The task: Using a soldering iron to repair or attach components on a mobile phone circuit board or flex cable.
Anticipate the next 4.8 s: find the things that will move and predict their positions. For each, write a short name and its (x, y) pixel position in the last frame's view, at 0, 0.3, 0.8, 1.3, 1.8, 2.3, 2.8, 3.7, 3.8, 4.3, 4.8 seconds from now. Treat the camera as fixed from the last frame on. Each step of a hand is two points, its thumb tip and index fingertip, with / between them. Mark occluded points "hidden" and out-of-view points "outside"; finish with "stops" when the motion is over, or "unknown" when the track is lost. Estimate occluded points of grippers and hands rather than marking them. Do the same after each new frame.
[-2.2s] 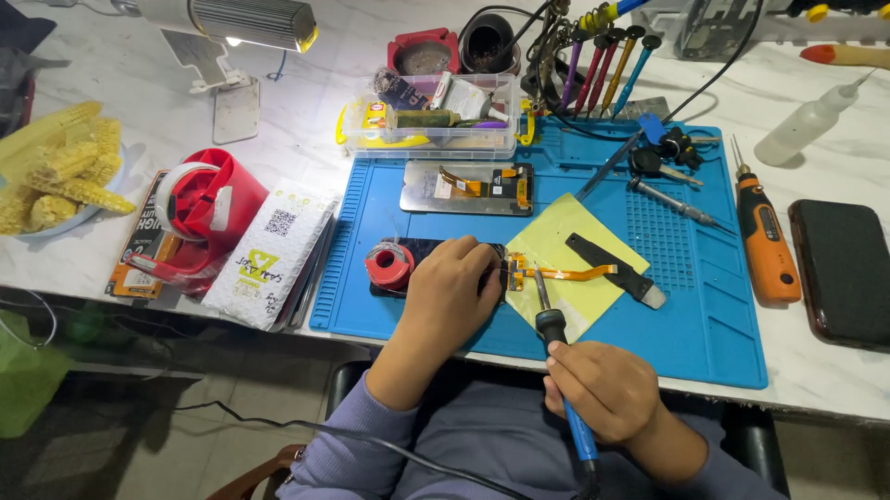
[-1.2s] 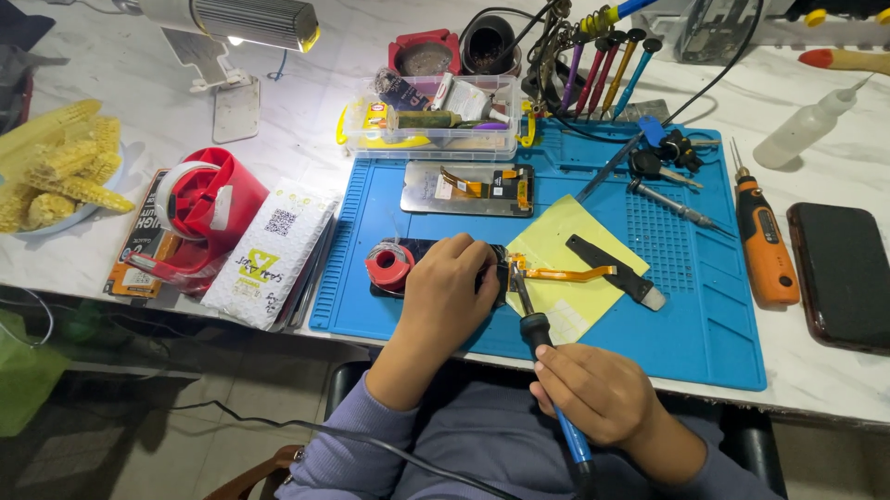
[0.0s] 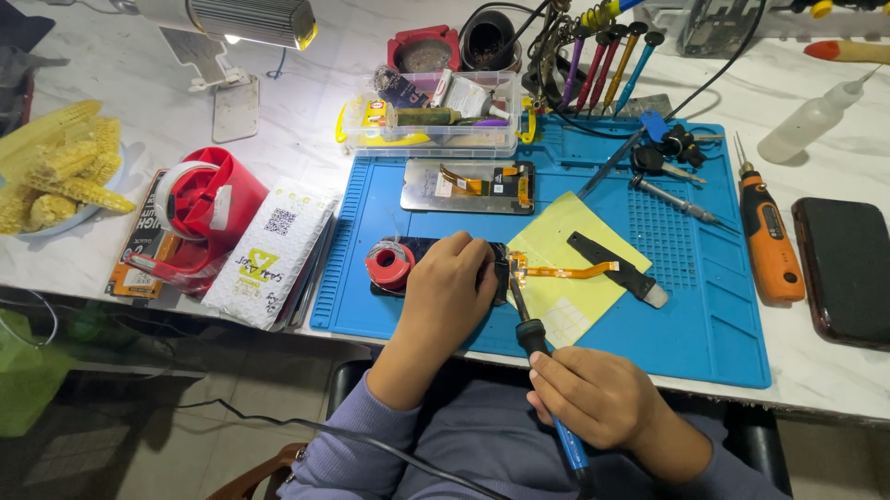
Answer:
blue-handled soldering iron: (547, 378) (548, 381) (554, 387) (560, 392) (565, 392) (568, 387) (573, 383) (573, 384) (575, 388) (579, 376) (571, 363)
left hand: (486, 264)/(479, 268) (486, 264)/(479, 268) (487, 265)/(480, 269) (487, 265)/(480, 269) (492, 268)/(483, 267) (502, 309)/(490, 264) (505, 302)/(487, 271) (509, 302)/(489, 274) (509, 302)/(489, 273) (516, 296)/(493, 280) (505, 286)/(490, 274)
right hand: (531, 396)/(536, 377) (530, 399)/(538, 383) (540, 408)/(545, 389) (548, 416)/(548, 396) (558, 414)/(558, 395) (558, 407)/(557, 387) (562, 402)/(560, 384) (557, 404)/(558, 388) (559, 410)/(561, 392) (561, 396)/(565, 379) (549, 379)/(556, 360)

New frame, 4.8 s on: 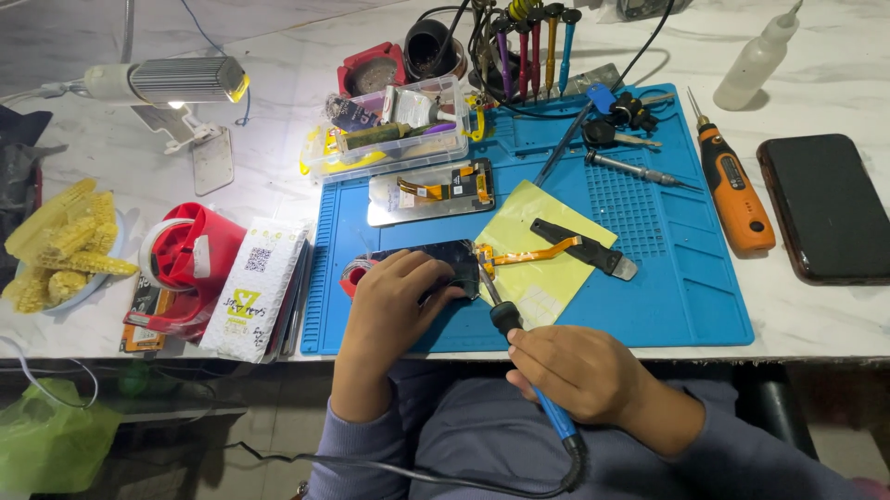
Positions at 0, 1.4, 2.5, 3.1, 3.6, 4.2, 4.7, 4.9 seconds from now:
left hand: (464, 287)/(447, 279) (458, 260)/(457, 269) stops

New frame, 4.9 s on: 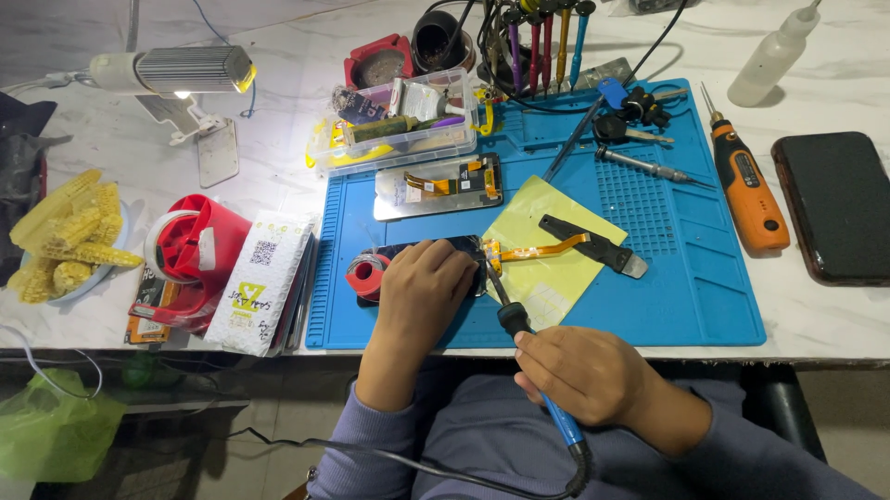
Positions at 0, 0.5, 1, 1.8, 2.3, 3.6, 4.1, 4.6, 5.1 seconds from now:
left hand: (469, 259)/(460, 272) (469, 258)/(458, 273) (467, 260)/(459, 273) (465, 259)/(458, 243) (462, 260)/(453, 252) (464, 259)/(449, 261) (460, 262)/(454, 262) stops
right hand: (517, 375)/(519, 358) (518, 374)/(520, 356) (524, 357)/(526, 339) (521, 356)/(523, 339) (520, 355)/(524, 340) (518, 357)/(520, 339) (515, 375)/(517, 357) (511, 376)/(511, 356) (515, 383)/(515, 364)

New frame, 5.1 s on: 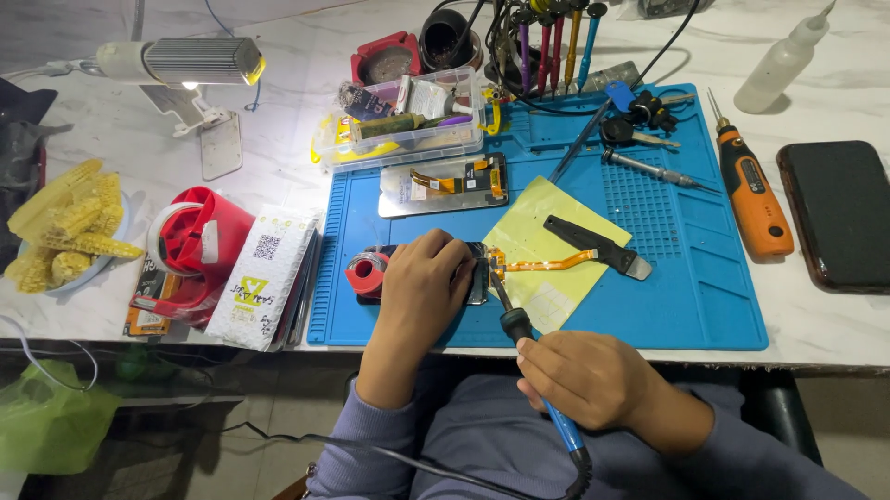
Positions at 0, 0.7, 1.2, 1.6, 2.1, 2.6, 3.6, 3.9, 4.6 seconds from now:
blue-handled soldering iron: (535, 361) (538, 371) (543, 378) (545, 381) (551, 385) (553, 388) (550, 388) (555, 390) (551, 369)
right hand: (520, 382)/(521, 362) (525, 390)/(524, 373) (529, 400)/(532, 383) (536, 405)/(534, 387) (543, 408)/(543, 387) (548, 412)/(543, 391) (543, 414)/(540, 395) (550, 419)/(547, 399) (541, 389)/(541, 370)

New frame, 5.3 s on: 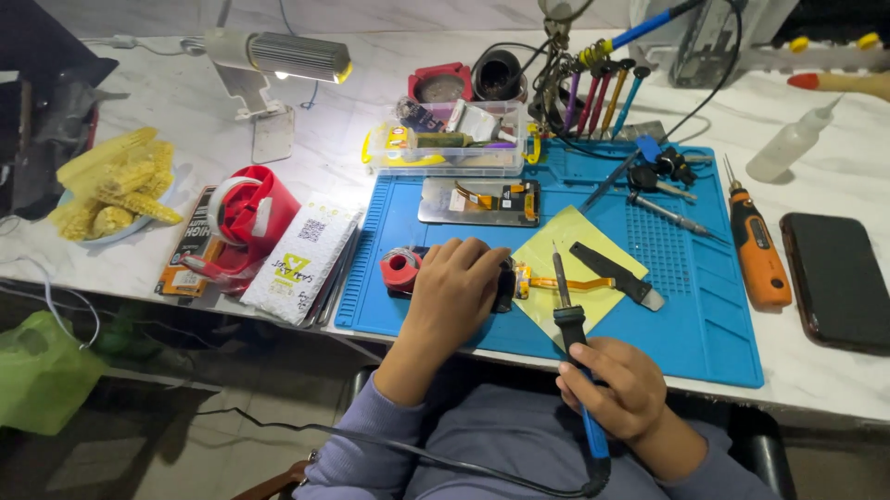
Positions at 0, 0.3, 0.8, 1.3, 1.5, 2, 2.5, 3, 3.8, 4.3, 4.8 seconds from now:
blue-handled soldering iron: (577, 358) (576, 356) (578, 358) (576, 334) (556, 310) (471, 265) (446, 254) (406, 255) (458, 274) (479, 277) (486, 284)
flux syringe: (442, 140) (442, 140) (442, 140) (423, 162) (522, 337) (448, 306) (433, 279) (415, 294) (490, 346) (499, 351) (503, 360)
dark metal tweezers: (610, 181) (610, 181) (610, 181) (610, 181) (610, 181) (610, 181) (584, 178) (553, 322) hidden hidden hidden
left hand: (489, 269)/(504, 253) (452, 238)/(447, 215) (411, 158)/(428, 146) (438, 203)/(446, 193) (504, 367)/(512, 359) (434, 323)/(468, 334) (421, 300)/(451, 309) (421, 319)/(446, 309) (486, 375)/(513, 351) (500, 384)/(526, 363) (504, 390)/(525, 367)
right hand: (560, 385)/(563, 367) (551, 372)/(560, 363) (549, 372)/(559, 366) (558, 343)/(555, 339) (552, 317)/(532, 309) (510, 269)/(486, 254) (603, 179)/(593, 182) (562, 366)/(538, 334) (529, 384)/(515, 386) (544, 377)/(534, 384) (545, 378)/(533, 391)

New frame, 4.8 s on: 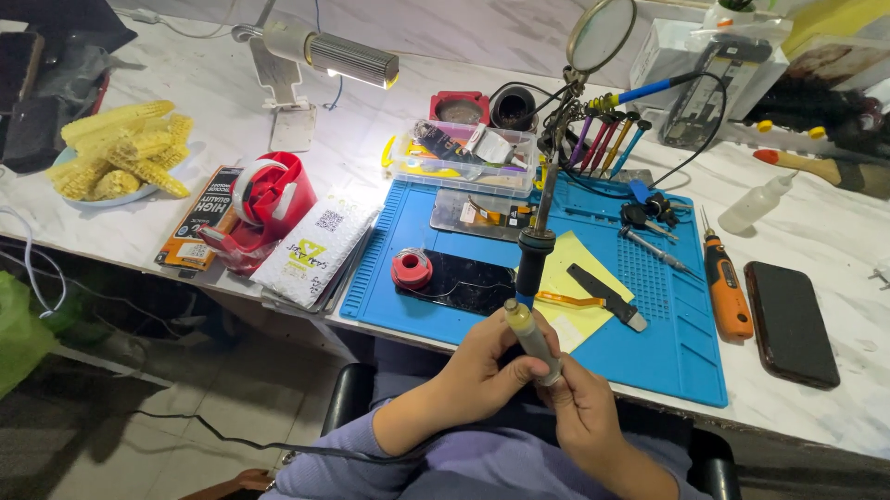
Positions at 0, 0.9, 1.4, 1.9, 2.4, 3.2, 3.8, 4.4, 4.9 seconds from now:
blue-handled soldering iron: (530, 271) (535, 262) (521, 254) (502, 245) (541, 280) (557, 330) (549, 349) stops
flux syringe: (533, 343) (537, 329) (528, 316) (495, 302) (526, 341) (465, 251) (487, 246) stops
dark metal tweezers: hidden hidden hidden (659, 229) (638, 276) stops
left hand: (543, 363)/(552, 351) (551, 349)/(556, 341) (547, 330)/(551, 325) (504, 317)/(523, 321) (534, 353)/(560, 357) (464, 268)/(471, 252) (468, 254)/(472, 238) stops
right hand: (552, 373)/(536, 387) (553, 372)/(535, 387) (558, 360)/(551, 360) (699, 242)/(692, 226) (535, 285)/(526, 273) (543, 321)/(543, 314) (529, 349)/(537, 335) stops

